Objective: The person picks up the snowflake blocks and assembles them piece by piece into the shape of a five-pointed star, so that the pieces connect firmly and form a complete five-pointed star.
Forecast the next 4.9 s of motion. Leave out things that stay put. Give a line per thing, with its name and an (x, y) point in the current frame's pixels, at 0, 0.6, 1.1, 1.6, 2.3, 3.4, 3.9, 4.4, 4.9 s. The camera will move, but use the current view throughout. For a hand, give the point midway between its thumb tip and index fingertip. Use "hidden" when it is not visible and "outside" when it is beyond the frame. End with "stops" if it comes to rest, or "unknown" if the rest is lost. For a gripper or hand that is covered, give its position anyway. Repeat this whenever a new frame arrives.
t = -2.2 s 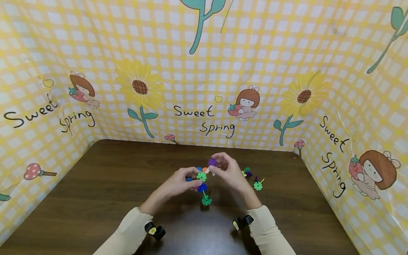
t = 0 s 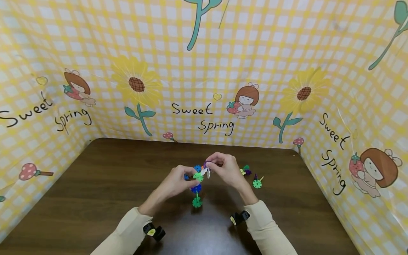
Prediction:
multicolored snowflake block assembly: (197, 187) (197, 188) (195, 188) (193, 183) (195, 179) (193, 180) (196, 179) (198, 179) (200, 179)
white and purple snowflake block cluster: (207, 169) (204, 171) (200, 169) (196, 165) stops
left hand: (193, 180) (194, 177) (193, 172) (191, 168) (187, 162) (192, 165) stops
right hand: (199, 162) (196, 164) (194, 160) (196, 166) (201, 171) (201, 166) (200, 168) stops

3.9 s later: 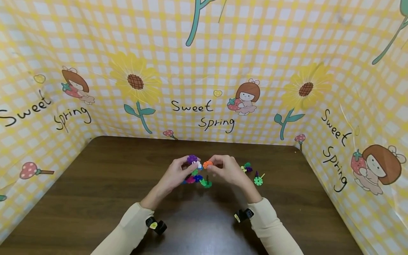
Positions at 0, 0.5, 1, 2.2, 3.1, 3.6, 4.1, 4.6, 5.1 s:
multicolored snowflake block assembly: (196, 177) (198, 177) (200, 178) (204, 180) (203, 184) (201, 188) stops
white and purple snowflake block cluster: (194, 162) (194, 161) (194, 162) (196, 166) (195, 171) (193, 174) stops
orange snowflake block: (207, 165) (206, 165) (207, 166) (208, 168) (206, 172) (204, 175) stops
yellow and purple snowflake block cluster: (246, 169) (246, 169) (246, 169) (246, 169) (246, 169) (244, 170) (242, 171) (232, 172) (229, 172)
left hand: (192, 162) (192, 161) (192, 163) (195, 166) (198, 172) (196, 175) stops
right hand: (200, 166) (200, 167) (200, 168) (201, 170) (206, 172) (227, 163) (232, 166) (226, 169) (222, 171)

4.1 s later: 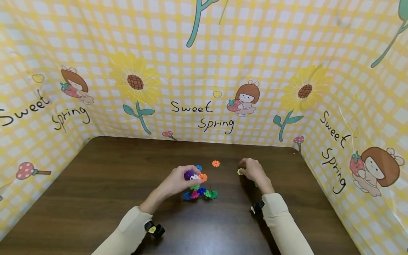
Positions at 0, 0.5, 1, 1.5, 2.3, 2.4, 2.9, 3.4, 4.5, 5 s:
orange snowflake block: (203, 177) (203, 178) (204, 178) (202, 179) (203, 177) (203, 176) (202, 175) (202, 174) (196, 179) (193, 184)
yellow and purple snowflake block cluster: (241, 172) (232, 173) (229, 174) (216, 169) (215, 172) (215, 171) (214, 170) (214, 168) (206, 172) (200, 171)
green snowflake block: hidden hidden hidden (215, 176) (215, 178) (215, 177) (214, 176) hidden hidden (217, 160)
right hand: (232, 167) (225, 170) (221, 172) (211, 170) (210, 172) (210, 172) (210, 171) (208, 170) (203, 167) (210, 160)

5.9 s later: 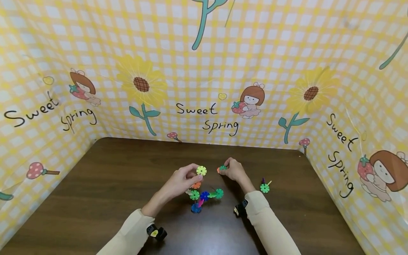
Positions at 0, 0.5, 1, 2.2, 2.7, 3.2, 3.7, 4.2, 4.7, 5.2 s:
green snowflake block: (222, 169) (219, 169) (213, 171) (207, 176) (207, 176) (209, 174) (205, 175) (203, 177) stops
left hand: (197, 174) (197, 174) (197, 170) (195, 166) (196, 167) (199, 167) (195, 168) (193, 169) stops
right hand: (215, 169) (212, 168) (207, 172) (202, 177) (200, 177) (201, 174) (206, 170) (212, 167) (213, 173) (212, 173)

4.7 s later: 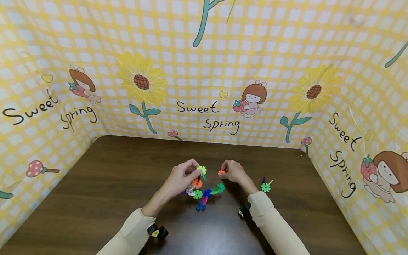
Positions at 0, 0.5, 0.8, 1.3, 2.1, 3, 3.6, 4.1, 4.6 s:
multicolored snowflake block assembly: (203, 192) (203, 193) (201, 194) (200, 196) (206, 190) (209, 189) stops
white and purple snowflake block cluster: (190, 191) (190, 192) (191, 195) (191, 194) (193, 193) (200, 192) stops
orange snowflake block: (197, 183) (197, 184) (199, 187) (195, 190) (199, 187) (204, 186) stops
yellow and purple snowflake block cluster: (202, 171) (203, 171) (204, 172) (200, 175) (194, 173) stops
orange snowflake block: (222, 173) (219, 174) (216, 175) (214, 178) (212, 177) stops
left hand: (195, 170) (195, 171) (197, 174) (198, 181) stops
right hand: (214, 172) (212, 172) (210, 174) (208, 177) (206, 176) stops

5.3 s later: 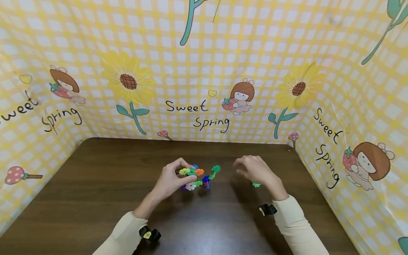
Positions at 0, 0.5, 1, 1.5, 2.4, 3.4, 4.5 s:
green snowflake block: (192, 171) (192, 173) (192, 174) (190, 174) (186, 179) (183, 174) (185, 174)
orange snowflake block: (200, 172) (199, 173) (199, 174) (198, 175) (195, 181) (192, 175) (192, 176)
green, yellow and purple snowflake block cluster: (256, 184) (256, 184) (249, 189) (228, 179) (202, 173) (202, 171) (202, 169)
right hand: (227, 169) (243, 180) (239, 188) (220, 179) (200, 171) stops

